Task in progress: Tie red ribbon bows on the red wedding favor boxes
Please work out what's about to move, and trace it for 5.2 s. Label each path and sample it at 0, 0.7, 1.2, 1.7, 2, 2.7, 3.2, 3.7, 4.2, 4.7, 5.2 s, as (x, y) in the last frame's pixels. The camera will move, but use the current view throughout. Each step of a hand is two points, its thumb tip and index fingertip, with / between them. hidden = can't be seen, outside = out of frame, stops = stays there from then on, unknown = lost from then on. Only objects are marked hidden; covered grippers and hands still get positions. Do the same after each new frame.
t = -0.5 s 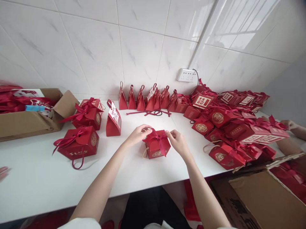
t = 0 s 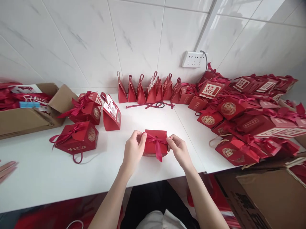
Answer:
red favor box with ribbon bow and gold rope handle: (155, 144) (155, 146) (155, 152) (159, 154) stops
left hand: (146, 133)/(143, 141) (150, 140)/(147, 144) (148, 137)/(146, 141) (147, 148)/(145, 155) (152, 146)/(146, 154) (148, 146)/(144, 155) (160, 147)/(162, 150) (159, 148)/(163, 150) (159, 149)/(164, 150) (146, 145)/(142, 152) (150, 146)/(146, 156)
right hand: (167, 136)/(169, 146) (166, 139)/(168, 147) (169, 147)/(169, 152) (172, 147)/(173, 155) (173, 145)/(173, 152) (173, 145)/(175, 152) (173, 151)/(174, 154) (171, 158)/(175, 167) (171, 163)/(179, 169) (170, 135)/(173, 147) (175, 147)/(176, 157)

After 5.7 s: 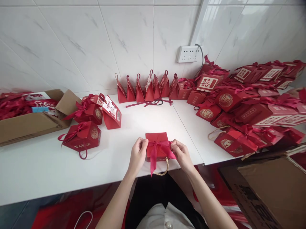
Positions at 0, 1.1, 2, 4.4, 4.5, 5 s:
red favor box with ribbon bow and gold rope handle: (157, 147) (300, 210) outside hidden hidden hidden
red gift bag with wedding couple card and strap: (111, 114) (111, 114) hidden (129, 119) (138, 122) (144, 127)
left hand: (147, 139)/(145, 148) (244, 149)/(249, 146) outside/(303, 180) (116, 113)/(117, 115) (125, 116)/(125, 119) (135, 118)/(136, 121)
right hand: (171, 142)/(174, 151) outside outside (174, 144)/(170, 142) (163, 136)/(159, 134) (137, 111)/(137, 114)

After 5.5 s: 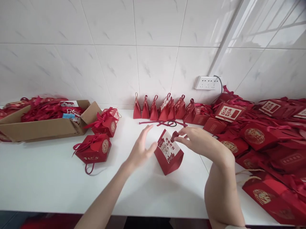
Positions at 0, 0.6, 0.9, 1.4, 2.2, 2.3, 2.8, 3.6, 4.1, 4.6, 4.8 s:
red gift bag with wedding couple card and strap: (169, 153) (165, 144) (164, 150) (164, 147) (167, 149) (167, 148) (165, 150) (172, 154) (173, 160) (176, 159) (176, 162)
left hand: (157, 144)/(154, 128) (168, 122)/(167, 128) (163, 116)/(161, 124) (159, 114)/(157, 120) (163, 116)/(161, 124) (163, 116)/(161, 125) (167, 122)/(165, 129) (168, 125)/(167, 128) (169, 124)/(170, 125) (173, 129)/(175, 130) (171, 131)/(175, 127)
right hand: (175, 137)/(175, 138) (172, 122)/(167, 122) (168, 123)/(167, 117) (167, 123)/(162, 124) (170, 124)/(167, 125) (169, 124)/(168, 122) (171, 129)/(170, 130) (176, 127)/(181, 132) (175, 130)/(181, 137) (179, 126)/(186, 140) (179, 124)/(183, 138)

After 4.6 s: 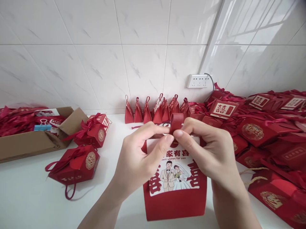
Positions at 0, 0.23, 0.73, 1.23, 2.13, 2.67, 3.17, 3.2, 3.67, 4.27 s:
red gift bag with wedding couple card and strap: (175, 178) (175, 181) (170, 178) (173, 172) (159, 137) (163, 127) (165, 133) (165, 132) (163, 141) (159, 151)
left hand: (167, 135)/(170, 137) (166, 138)/(170, 132) (163, 130)/(164, 137) (165, 129)/(166, 134) (151, 132)/(149, 121) (156, 123)/(151, 109) (156, 121)/(150, 118) (156, 121)/(151, 118) (137, 117)/(145, 107) (154, 121)/(151, 126)
right hand: (175, 131)/(185, 148) (174, 129)/(180, 145) (172, 135)/(174, 145) (174, 137)/(178, 142) (169, 125)/(166, 127) (178, 110)/(176, 110) (159, 124)/(165, 130) (159, 125)/(165, 130) unknown

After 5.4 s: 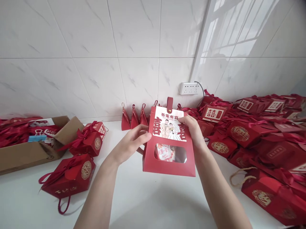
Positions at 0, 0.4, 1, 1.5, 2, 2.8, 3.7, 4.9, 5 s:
red gift bag with wedding couple card and strap: (169, 141) (169, 139) (165, 138) outside hidden hidden hidden hidden hidden
left hand: (153, 133)/(156, 130) (153, 134)/(156, 126) (150, 125)/(150, 117) (280, 205)/(283, 218) unknown
right hand: (177, 119)/(176, 120) (182, 119)/(180, 116) (177, 123)/(171, 127) outside/(305, 223) unknown

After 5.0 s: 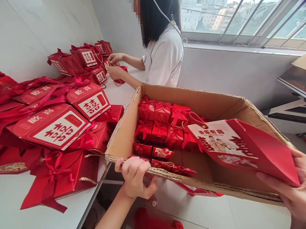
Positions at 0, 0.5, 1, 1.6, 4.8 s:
red gift bag with wedding couple card and strap: (241, 149) (239, 149) (236, 148) (228, 154) hidden
left hand: (155, 176)/(151, 167) (157, 177)/(150, 165) (157, 175)/(149, 165) (153, 167)/(153, 146) unknown
right hand: (250, 166)/(270, 145) (248, 163)/(267, 143) (242, 165)/(262, 144) (245, 175)/(248, 141) unknown

